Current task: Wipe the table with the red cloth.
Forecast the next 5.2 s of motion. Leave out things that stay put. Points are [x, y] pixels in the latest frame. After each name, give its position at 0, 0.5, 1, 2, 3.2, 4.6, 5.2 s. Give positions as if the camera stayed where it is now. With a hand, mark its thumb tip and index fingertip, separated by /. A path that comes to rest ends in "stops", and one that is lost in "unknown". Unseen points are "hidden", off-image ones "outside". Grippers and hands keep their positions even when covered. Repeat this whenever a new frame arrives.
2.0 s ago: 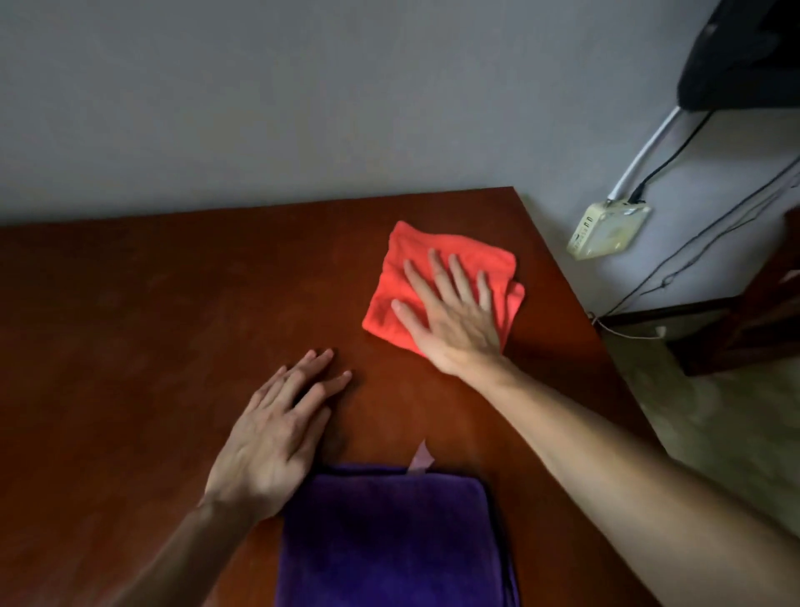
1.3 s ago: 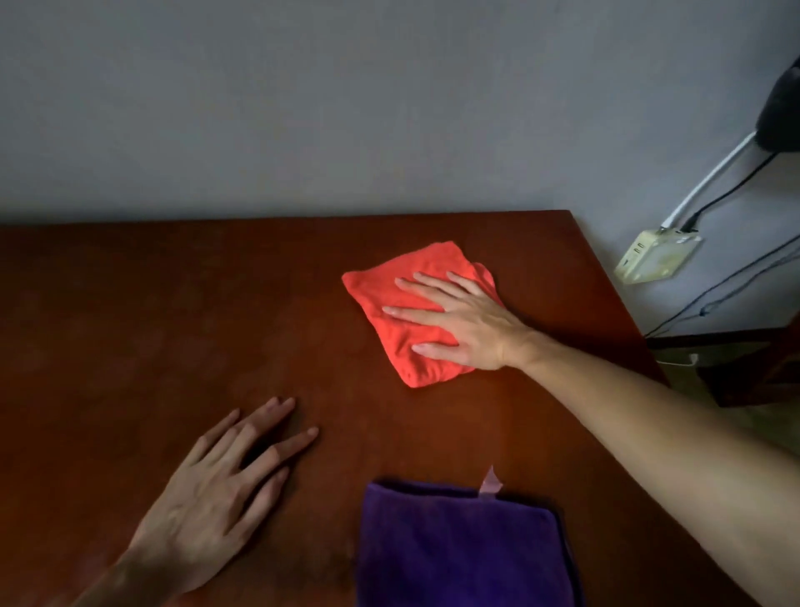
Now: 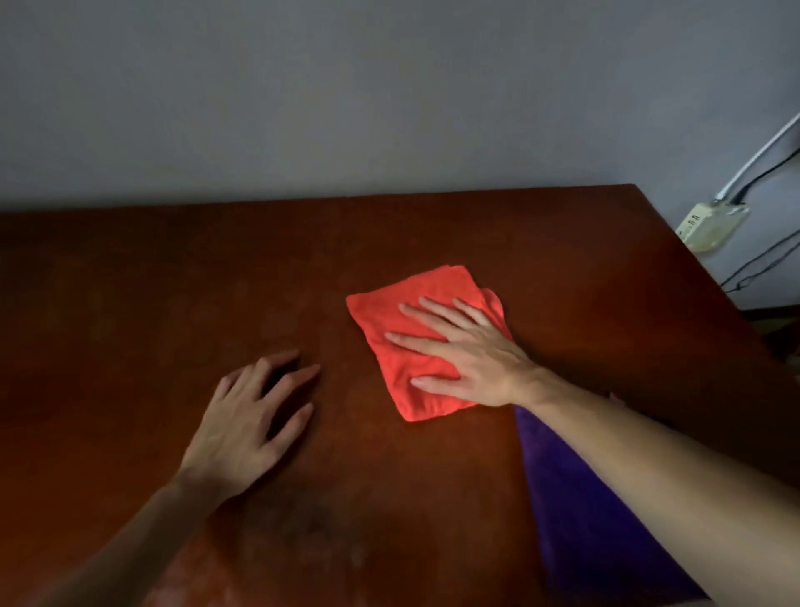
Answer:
red cloth: [430, 339] [419, 220] [418, 299] [339, 301] outside [215, 333] [65, 510]
left hand: [309, 408]/[316, 372] [311, 404]/[324, 359] [308, 396]/[319, 362] [181, 461]/[208, 411] [64, 489]/[103, 439] [27, 464]/[69, 413] outside
right hand: [416, 380]/[393, 330] [394, 231]/[386, 204] [376, 318]/[383, 275] [308, 318]/[297, 280] outside/[134, 577] [157, 334]/[187, 289] [29, 549]/[8, 487]

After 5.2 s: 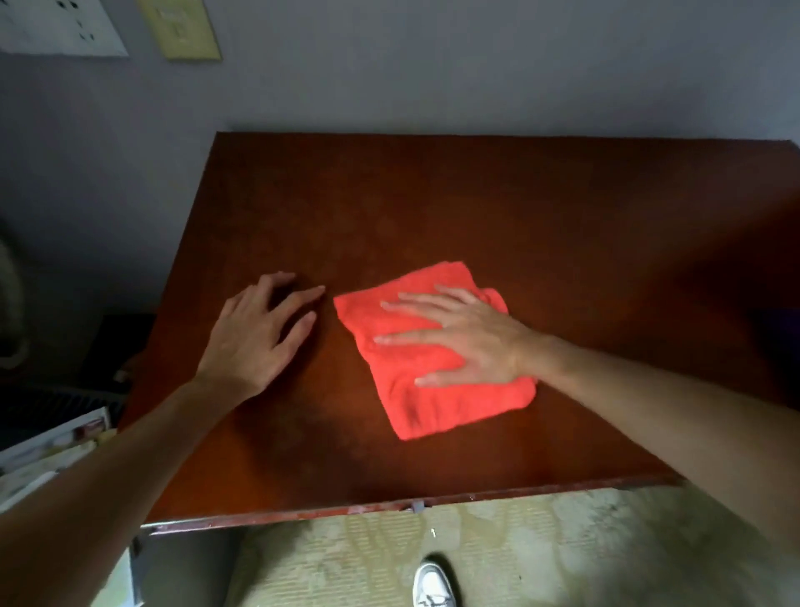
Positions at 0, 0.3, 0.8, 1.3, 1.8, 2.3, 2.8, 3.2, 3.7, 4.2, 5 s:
red cloth: [435, 349] [413, 212] [409, 165] [362, 343] [325, 351] [321, 165] [285, 198] [197, 346] [196, 436] [191, 425] [218, 390]
left hand: [311, 316]/[318, 291] [311, 317]/[322, 287] [312, 313]/[321, 283] [251, 321]/[250, 311] [210, 369]/[216, 326] [212, 362]/[219, 320] [194, 351]/[190, 306] [67, 338]/[83, 320] [175, 408]/[151, 348] [157, 402]/[145, 376] [65, 408]/[95, 384]
right hand: [414, 376]/[380, 333] [390, 222]/[371, 199] [373, 162]/[376, 138] [311, 366]/[317, 305] [302, 375]/[265, 338] [294, 171]/[285, 146] [241, 202]/[255, 170] [145, 374]/[152, 315] [183, 412]/[262, 324] [217, 400]/[259, 355] [128, 380]/[168, 320]

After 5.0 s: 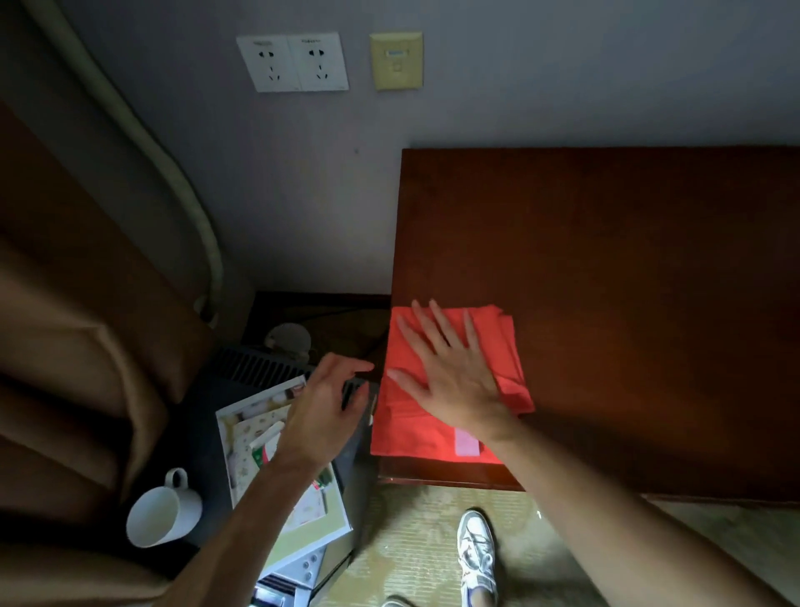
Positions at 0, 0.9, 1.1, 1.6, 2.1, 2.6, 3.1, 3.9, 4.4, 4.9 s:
red cloth: [450, 382] [452, 234] [448, 193] [467, 202] [544, 442] [525, 234] [525, 189] [643, 371] [610, 177] [655, 277]
left hand: [364, 387]/[370, 369] [409, 303]/[408, 284] [426, 300]/[420, 279] [425, 300]/[418, 282] [449, 331]/[449, 314] [479, 314]/[464, 287] [482, 315]/[471, 284] [539, 314]/[517, 281] [558, 313]/[552, 281] [568, 313]/[554, 282]
right hand: [392, 369]/[402, 321] [413, 247]/[396, 213] [411, 199]/[396, 171] [426, 191]/[441, 158] [487, 460]/[480, 387] [491, 239]/[476, 206] [489, 173]/[505, 146] [597, 376]/[572, 319] [582, 167]/[575, 140] [614, 262]/[637, 222]

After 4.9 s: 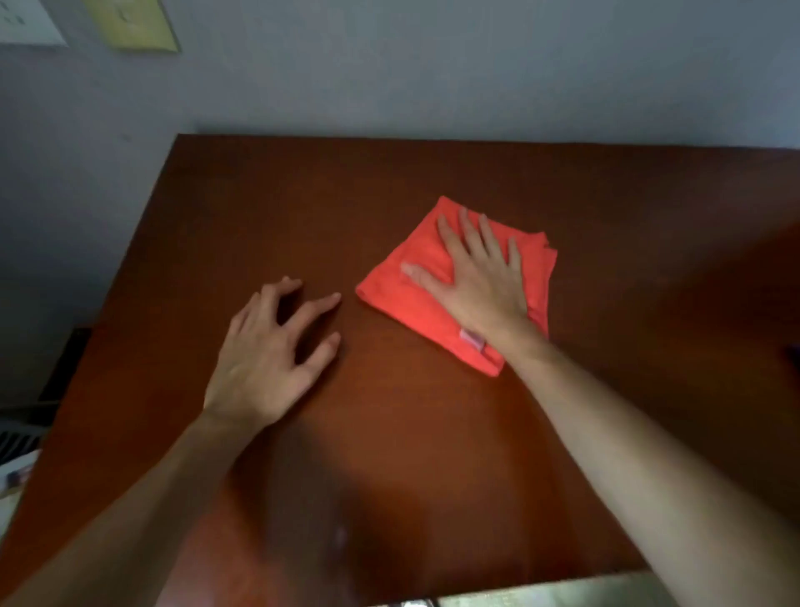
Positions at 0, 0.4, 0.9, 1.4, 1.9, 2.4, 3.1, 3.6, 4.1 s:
red cloth: [462, 284] [540, 514] [551, 312] [536, 183] [633, 364] [707, 425] [625, 178] [725, 256] [770, 263]
left hand: [337, 337]/[336, 296] [397, 399]/[403, 357] [469, 332]/[456, 294] [476, 328]/[470, 285] [479, 322]/[470, 284] [552, 323]/[526, 293] [600, 325]/[576, 284] [616, 326]/[585, 284] [737, 297]/[711, 272]
right hand: [407, 266]/[444, 218] [473, 541]/[473, 418] [513, 322]/[487, 267] [509, 174]/[494, 147] [582, 361]/[574, 290] [671, 457]/[622, 378] [606, 167]/[585, 143] [700, 249]/[682, 204] [739, 270]/[714, 221]

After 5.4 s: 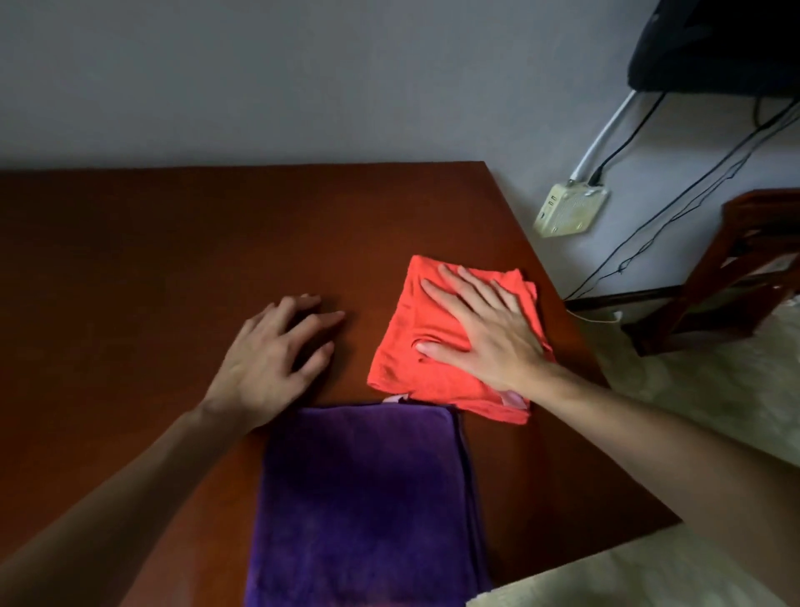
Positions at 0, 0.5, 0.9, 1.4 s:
red cloth: [461, 338] [464, 217] [468, 202] [543, 381]
left hand: [327, 348]/[338, 316] [343, 336]/[353, 297] [347, 340]/[354, 299] [377, 342]/[368, 318]
right hand: [421, 344]/[426, 281] [438, 224]/[418, 190] [442, 201]/[441, 167] [507, 405]/[499, 329]

